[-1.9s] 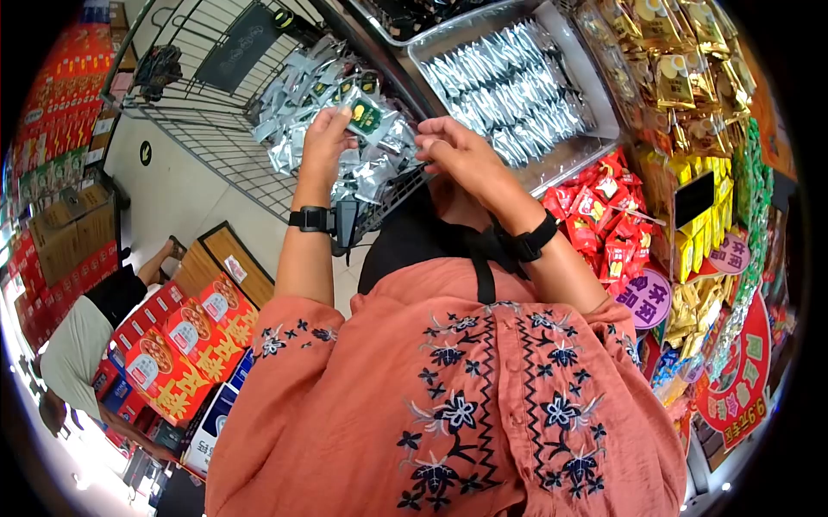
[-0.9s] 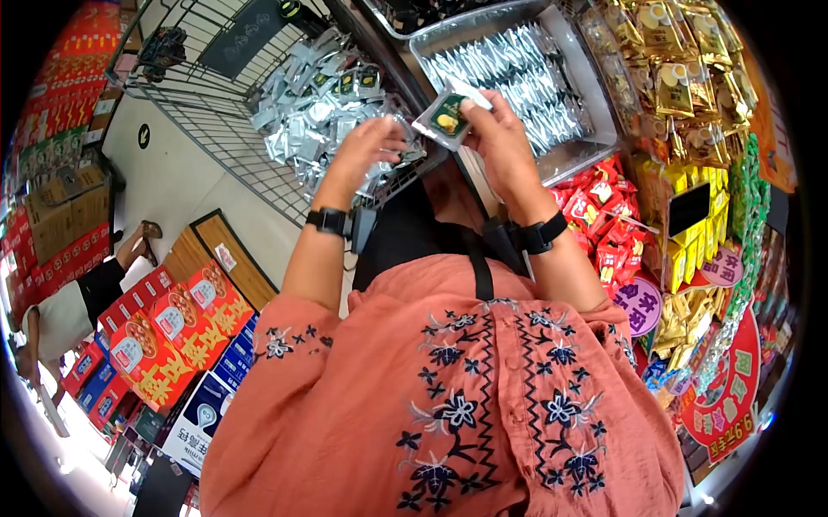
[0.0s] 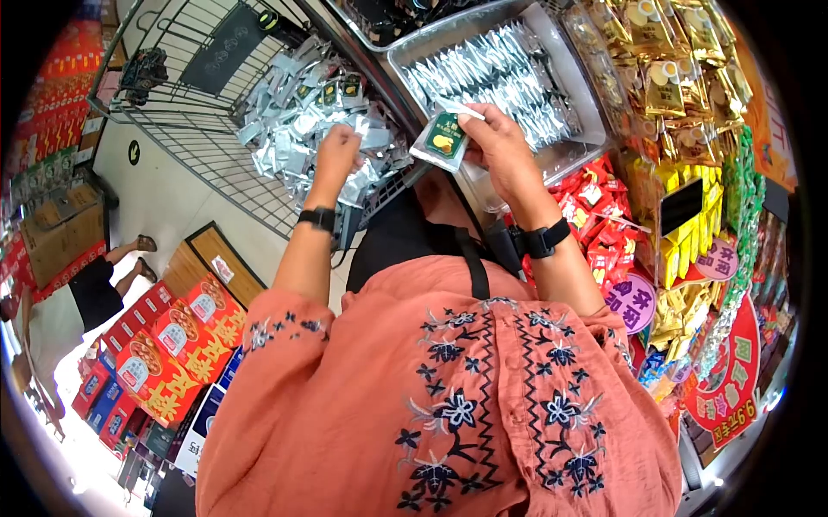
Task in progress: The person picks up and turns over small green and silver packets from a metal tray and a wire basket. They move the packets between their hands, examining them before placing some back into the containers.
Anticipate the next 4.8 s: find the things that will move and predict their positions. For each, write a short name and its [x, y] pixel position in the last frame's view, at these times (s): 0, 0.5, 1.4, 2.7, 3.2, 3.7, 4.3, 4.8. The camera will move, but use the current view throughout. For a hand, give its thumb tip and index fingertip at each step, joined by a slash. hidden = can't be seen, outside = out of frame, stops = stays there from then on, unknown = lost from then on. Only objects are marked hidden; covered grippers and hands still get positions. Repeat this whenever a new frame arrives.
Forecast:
green and silver snack packets: [444, 137] [428, 153] [422, 185] [433, 175] [461, 152] [465, 143] [452, 132] [448, 133]
green and silver snack packet: [343, 124] [401, 135] [418, 186] [425, 174] hidden hidden hidden hidden
left hand: [361, 135]/[356, 137] [382, 178]/[383, 168] [387, 211]/[397, 196] [447, 145]/[422, 101] [467, 126]/[446, 95] [336, 114]/[330, 118] [341, 146]/[321, 135] [312, 144]/[309, 146]
right hand: [465, 116]/[458, 112] [444, 125]/[435, 122] [456, 153]/[452, 129] [480, 159]/[459, 145] [460, 160]/[454, 139] [482, 136]/[481, 128] [471, 122]/[466, 115] [467, 123]/[465, 119]

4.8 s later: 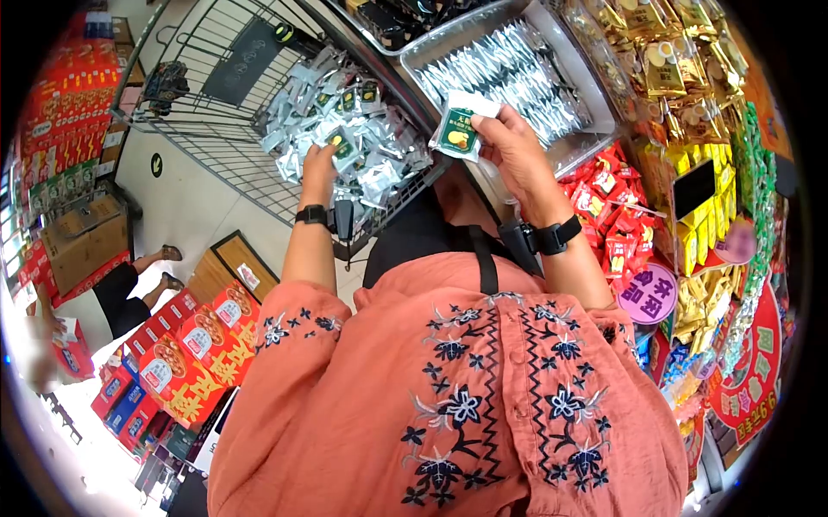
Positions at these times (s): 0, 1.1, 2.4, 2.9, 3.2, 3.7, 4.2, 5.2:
green and silver snack packets: [461, 127] [503, 127] [532, 143] [539, 156] [525, 169] hidden hidden hidden
green and silver snack packet: [339, 145] [464, 140] [529, 142] hidden hidden hidden hidden hidden
left hand: [334, 147]/[331, 150] [446, 162]/[443, 153] [542, 169]/[516, 129] [511, 163]/[529, 133] [493, 155]/[525, 147] [490, 156]/[510, 157] [492, 162]/[515, 157] [496, 158]/[499, 144]
right hand: [477, 115]/[476, 113] [519, 136]/[513, 125] [554, 151]/[543, 120] [570, 151]/[559, 142] [551, 146]/[544, 151] [542, 127]/[535, 135] stops

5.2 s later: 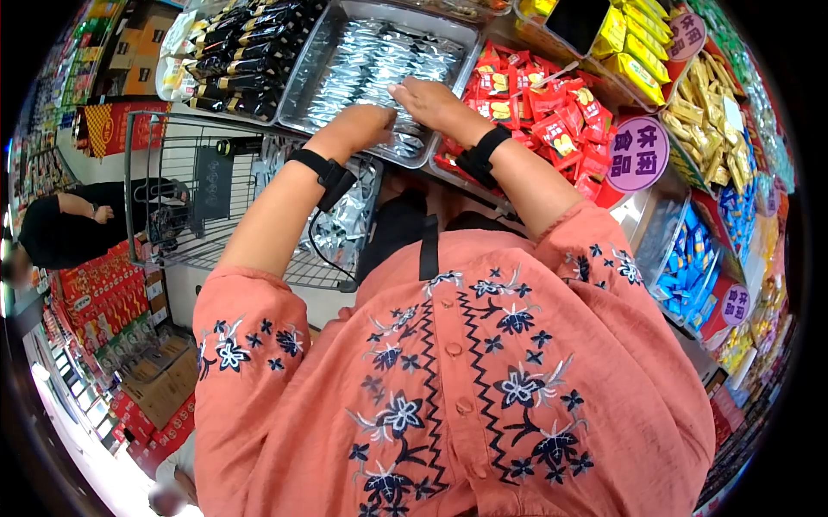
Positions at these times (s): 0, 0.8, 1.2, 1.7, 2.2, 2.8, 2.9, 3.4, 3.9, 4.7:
left hand: [388, 138]/[387, 126] [381, 115]/[376, 109] [389, 131]/[386, 123] [381, 122]/[383, 121] [388, 134]/[392, 134] [369, 107]/[369, 96] [345, 111]/[343, 94] [340, 167]/[340, 157] [386, 140]/[384, 141] [320, 136]/[320, 125]
right hand: [391, 90]/[409, 98] [395, 86]/[409, 97] [392, 92]/[408, 97] [403, 116]/[405, 115] [409, 136]/[409, 134] [413, 97]/[407, 95] [420, 82]/[411, 79] [407, 151]/[408, 151] [408, 153]/[408, 150] [422, 103]/[416, 101]

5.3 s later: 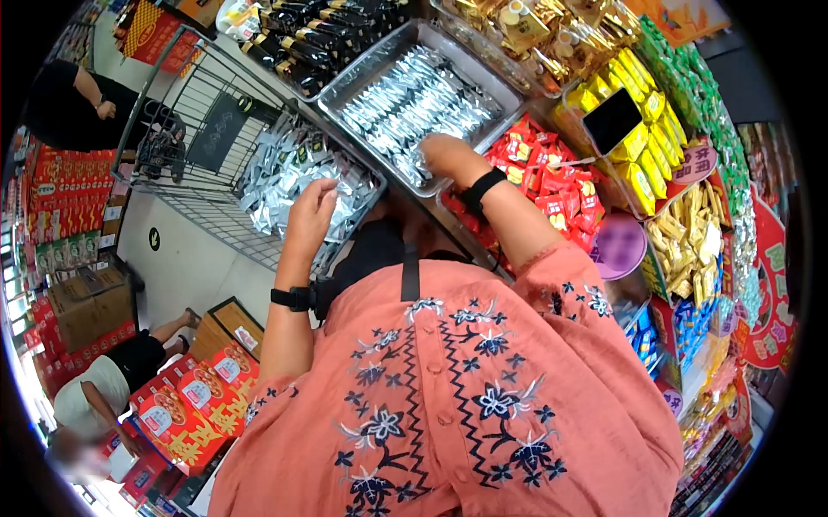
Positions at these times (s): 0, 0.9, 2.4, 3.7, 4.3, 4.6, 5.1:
green and silver snack packet: hidden hidden [312, 139] [402, 127] stops
green and silver snack packet: hidden hidden hidden hidden hidden [295, 156] [276, 134]
left hand: [332, 193]/[332, 185] [296, 199]/[293, 199] [296, 132]/[305, 129] [320, 138]/[313, 139] [324, 145]/[313, 142] [291, 160]/[292, 158] [283, 151]/[279, 140]
right hand: [428, 158]/[430, 158] [356, 170]/[354, 173] [314, 122]/[320, 124] [409, 119]/[410, 121] [412, 110]/[422, 103] [311, 110]/[307, 108] [284, 140]/[286, 139]

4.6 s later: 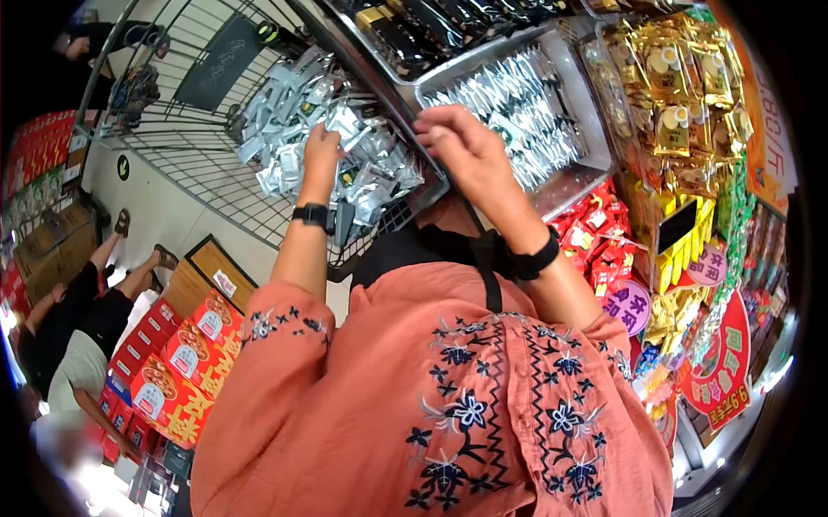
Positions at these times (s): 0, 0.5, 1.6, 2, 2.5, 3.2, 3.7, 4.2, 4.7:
green and silver snack packet: [339, 125] [367, 140] [414, 218] [483, 170] [505, 148] stops
green and silver snack packet: hidden hidden hidden hidden hidden hidden hidden [339, 134] [396, 177]
left hand: [336, 133]/[331, 124] [378, 175]/[371, 151] [405, 197]/[400, 189] [390, 151]/[392, 141] [373, 148]/[373, 149] [339, 117]/[324, 115] [348, 114]/[328, 115] [330, 140]/[321, 124] [350, 174]/[383, 186]
right hand: [436, 131]/[427, 119] [385, 162]/[376, 146] [425, 221]/[413, 215] [502, 167]/[495, 161] [518, 152]/[516, 151] [532, 137]/[527, 128] [445, 142]/[437, 141] [416, 165]/[407, 141] [412, 192]/[408, 181]

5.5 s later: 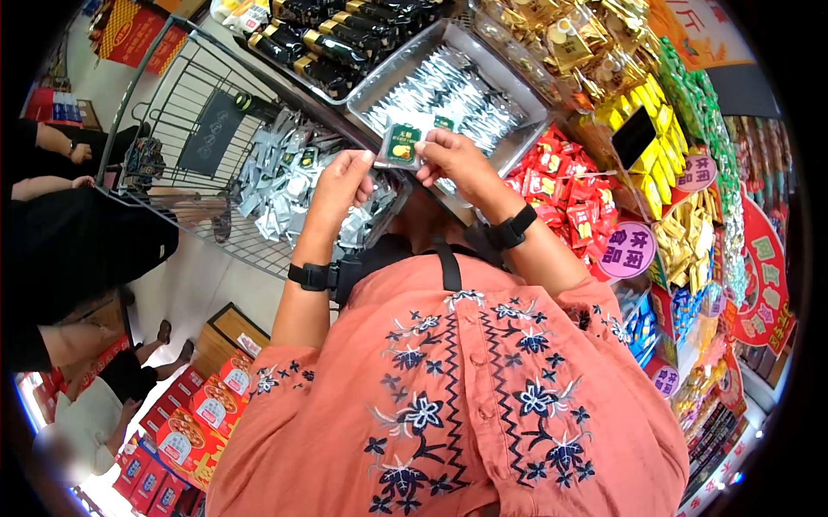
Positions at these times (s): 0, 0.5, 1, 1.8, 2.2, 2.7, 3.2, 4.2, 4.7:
green and silver snack packet: [404, 142] [441, 131] [442, 127] [441, 128] [441, 128] [441, 128] [441, 128] hidden hidden
green and silver snack packet: hidden hidden hidden hidden hidden [315, 165] [365, 156] [433, 125] [442, 131]
left hand: [367, 156]/[374, 165] [343, 172]/[348, 180] [334, 187]/[338, 196] [295, 182]/[284, 177] [306, 190]/[295, 187] [317, 170]/[306, 171] [339, 157]/[340, 154] [374, 139]/[377, 139] [334, 172]/[337, 175]
right hand: [419, 145]/[419, 151] [453, 135]/[453, 139] [451, 134]/[457, 133] [383, 143]/[378, 144] [374, 149]/[370, 150] [343, 160]/[343, 155] [378, 134]/[369, 137] [450, 113]/[450, 119] [458, 121]/[459, 125]

